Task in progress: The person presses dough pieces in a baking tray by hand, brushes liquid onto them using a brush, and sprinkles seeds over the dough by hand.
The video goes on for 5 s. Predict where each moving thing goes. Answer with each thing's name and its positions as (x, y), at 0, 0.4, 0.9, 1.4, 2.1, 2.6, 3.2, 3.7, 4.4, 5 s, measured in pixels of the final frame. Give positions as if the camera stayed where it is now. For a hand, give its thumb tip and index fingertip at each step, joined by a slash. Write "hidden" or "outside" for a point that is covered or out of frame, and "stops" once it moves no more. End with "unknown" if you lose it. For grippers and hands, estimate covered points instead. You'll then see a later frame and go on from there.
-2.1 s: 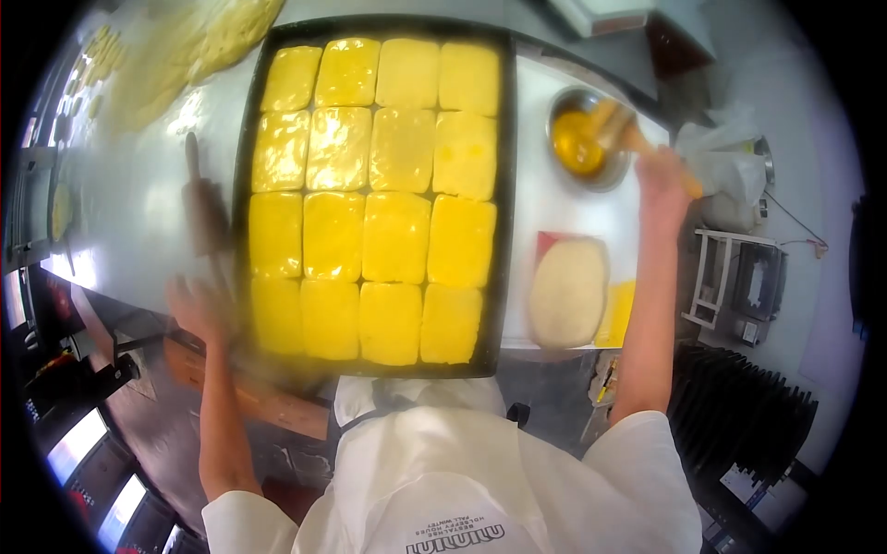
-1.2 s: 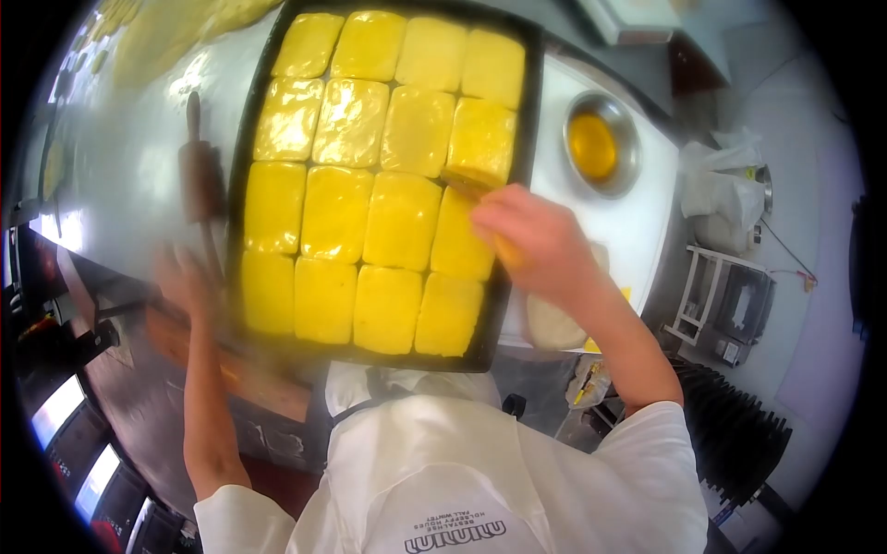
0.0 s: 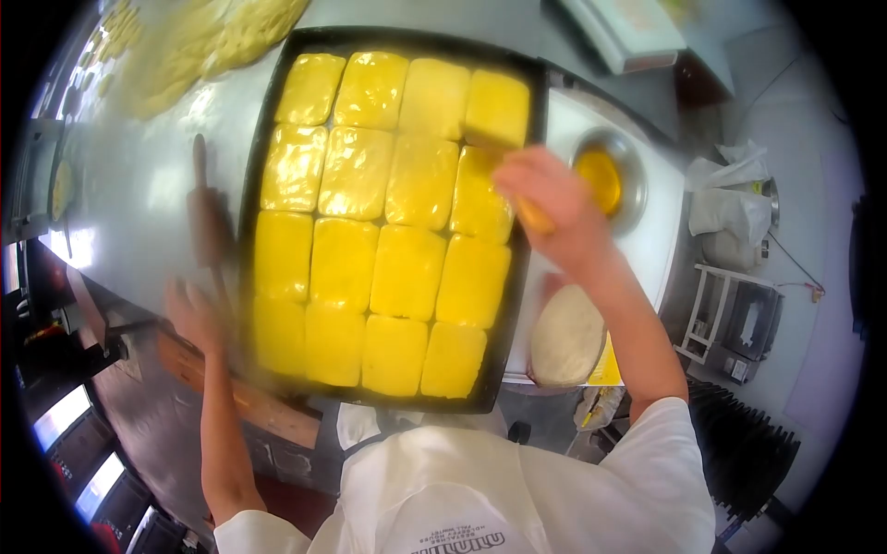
wooden pastry brush: (510, 172) (496, 180) (644, 199) (654, 217) (502, 88) (421, 145) (422, 152) (344, 280) (360, 157) (412, 213)
right hand: (512, 198)/(506, 175) (504, 217)/(495, 192) (660, 196)/(658, 194) (673, 221)/(669, 217) (521, 72)/(518, 71) (436, 179)/(419, 165) (438, 181)/(417, 162) (354, 297)/(347, 290) (365, 191)/(360, 183) (430, 243)/(409, 225)

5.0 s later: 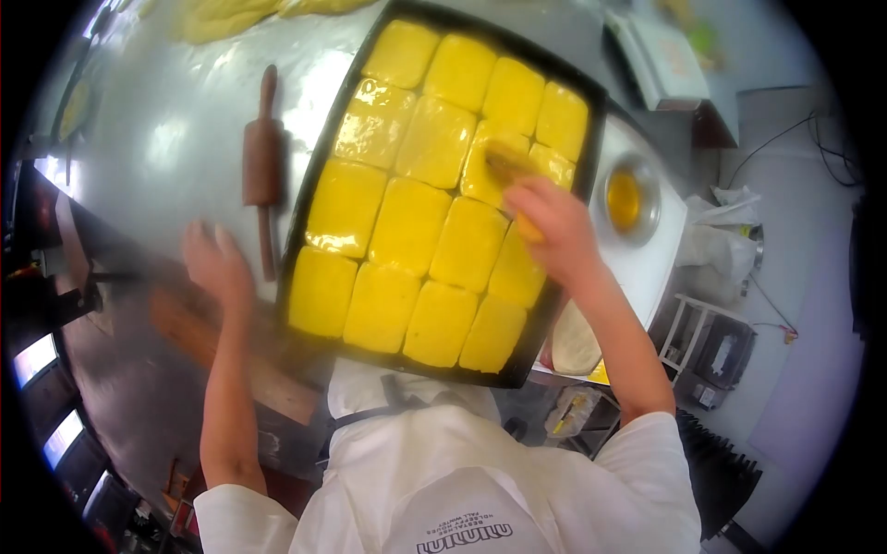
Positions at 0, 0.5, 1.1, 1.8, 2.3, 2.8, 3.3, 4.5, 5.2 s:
wooden pastry brush: (518, 186) (504, 229) (308, 376) (490, 334) (535, 347) (534, 388) (558, 357) (632, 230) (641, 248)
left hand: (218, 229)/(197, 220) (219, 230)/(197, 221) (220, 231)/(197, 222) (223, 230)/(200, 223) (225, 228)/(201, 220) (230, 231)/(205, 219) (248, 319)/(216, 313) (384, 402)/(376, 392) (381, 377)/(375, 366)
right hand: (525, 215)/(518, 194) (506, 237)/(506, 227) (327, 386)/(322, 370) (484, 370)/(477, 355) (525, 366)/(527, 358) (543, 385)/(539, 379) (576, 343)/(569, 337) (644, 245)/(639, 242) (500, 364)/(515, 350)

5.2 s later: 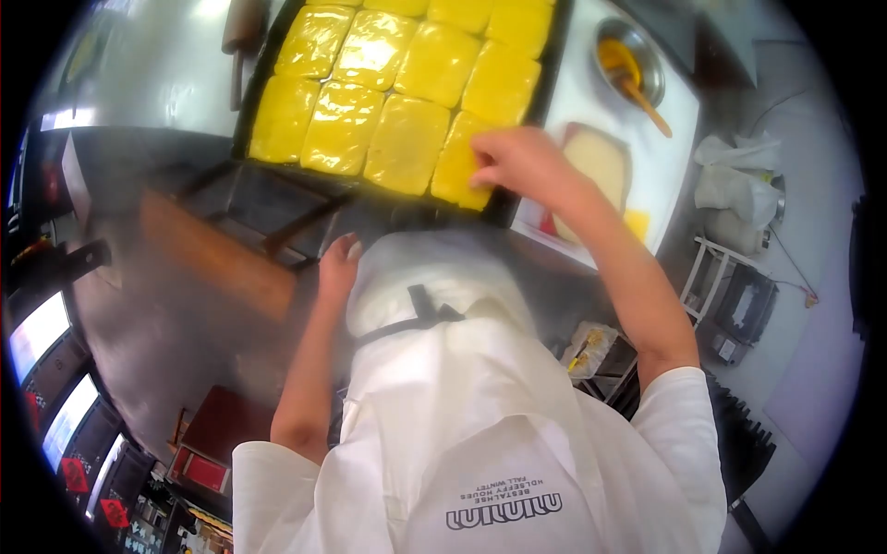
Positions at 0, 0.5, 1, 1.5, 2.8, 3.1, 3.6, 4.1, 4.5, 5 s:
left hand: (356, 246)/(351, 236) (346, 254)/(344, 244) (346, 248)/(343, 238) (356, 237)/(355, 225) (188, 158)/(181, 144) (184, 93)/(176, 80) stops
right hand: (478, 184)/(495, 165) (485, 183)/(497, 162) (496, 175)/(504, 151) (614, 182)/(610, 185) (575, 99)/(561, 84) outside outside outside outside outside

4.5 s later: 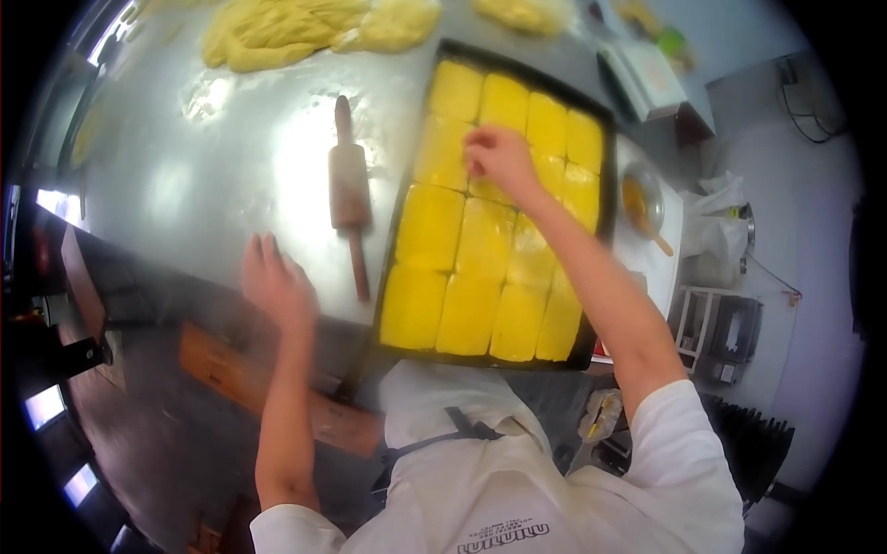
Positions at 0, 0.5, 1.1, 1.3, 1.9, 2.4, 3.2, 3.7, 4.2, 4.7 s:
right hand: (480, 139)/(477, 135) (512, 97)/(506, 84) (636, 277)/(644, 270) (624, 323)/(635, 315) (656, 310)/(652, 299) (487, 217)/(480, 215) (545, 109)/(550, 94) (484, 144)/(483, 121) (629, 268)/(632, 260) (622, 328)/(622, 320)

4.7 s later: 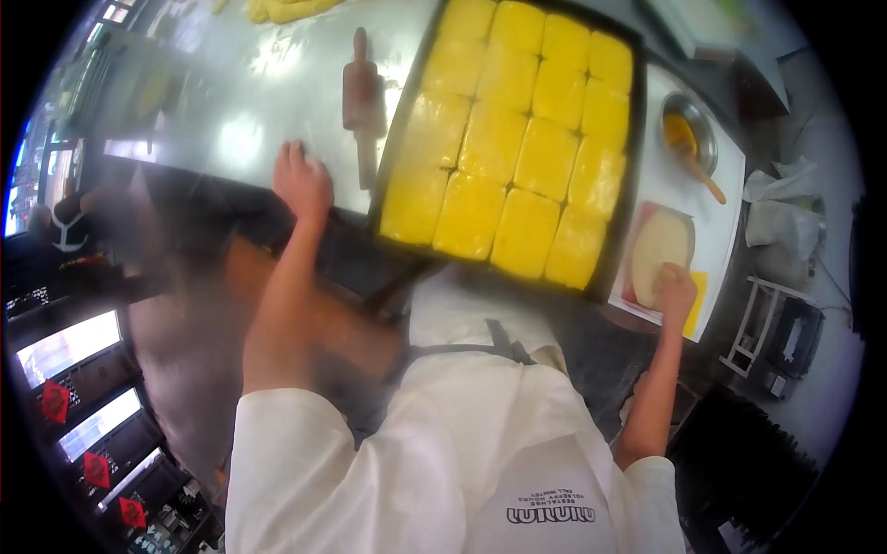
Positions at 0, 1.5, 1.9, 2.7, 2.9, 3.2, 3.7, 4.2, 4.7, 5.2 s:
right hand: (661, 275)/(663, 268) (484, 216)/(483, 211) (490, 228)/(487, 218) (593, 119)/(586, 100) (518, 141)/(513, 126) (570, 160)/(573, 142) (647, 266)/(661, 260) (624, 217)/(620, 204) (577, 215)/(571, 206) (650, 134)/(652, 122)

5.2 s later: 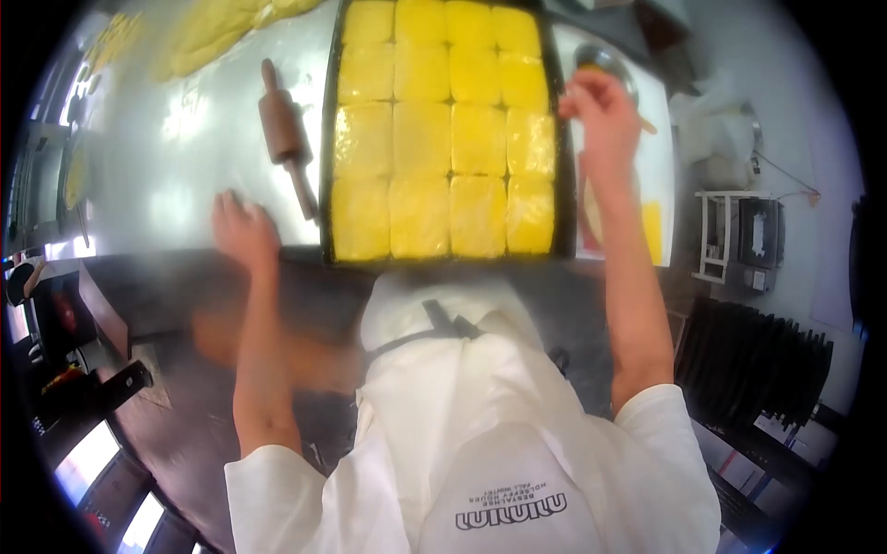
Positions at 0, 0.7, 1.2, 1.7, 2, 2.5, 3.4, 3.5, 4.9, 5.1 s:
right hand: (574, 88)/(573, 76) (603, 140)/(607, 127) (611, 210)/(613, 203) (540, 50)/(535, 46) (517, 50)/(511, 46) (463, 29)/(459, 29) outside outside (606, 188)/(609, 178) (624, 182)/(622, 177)

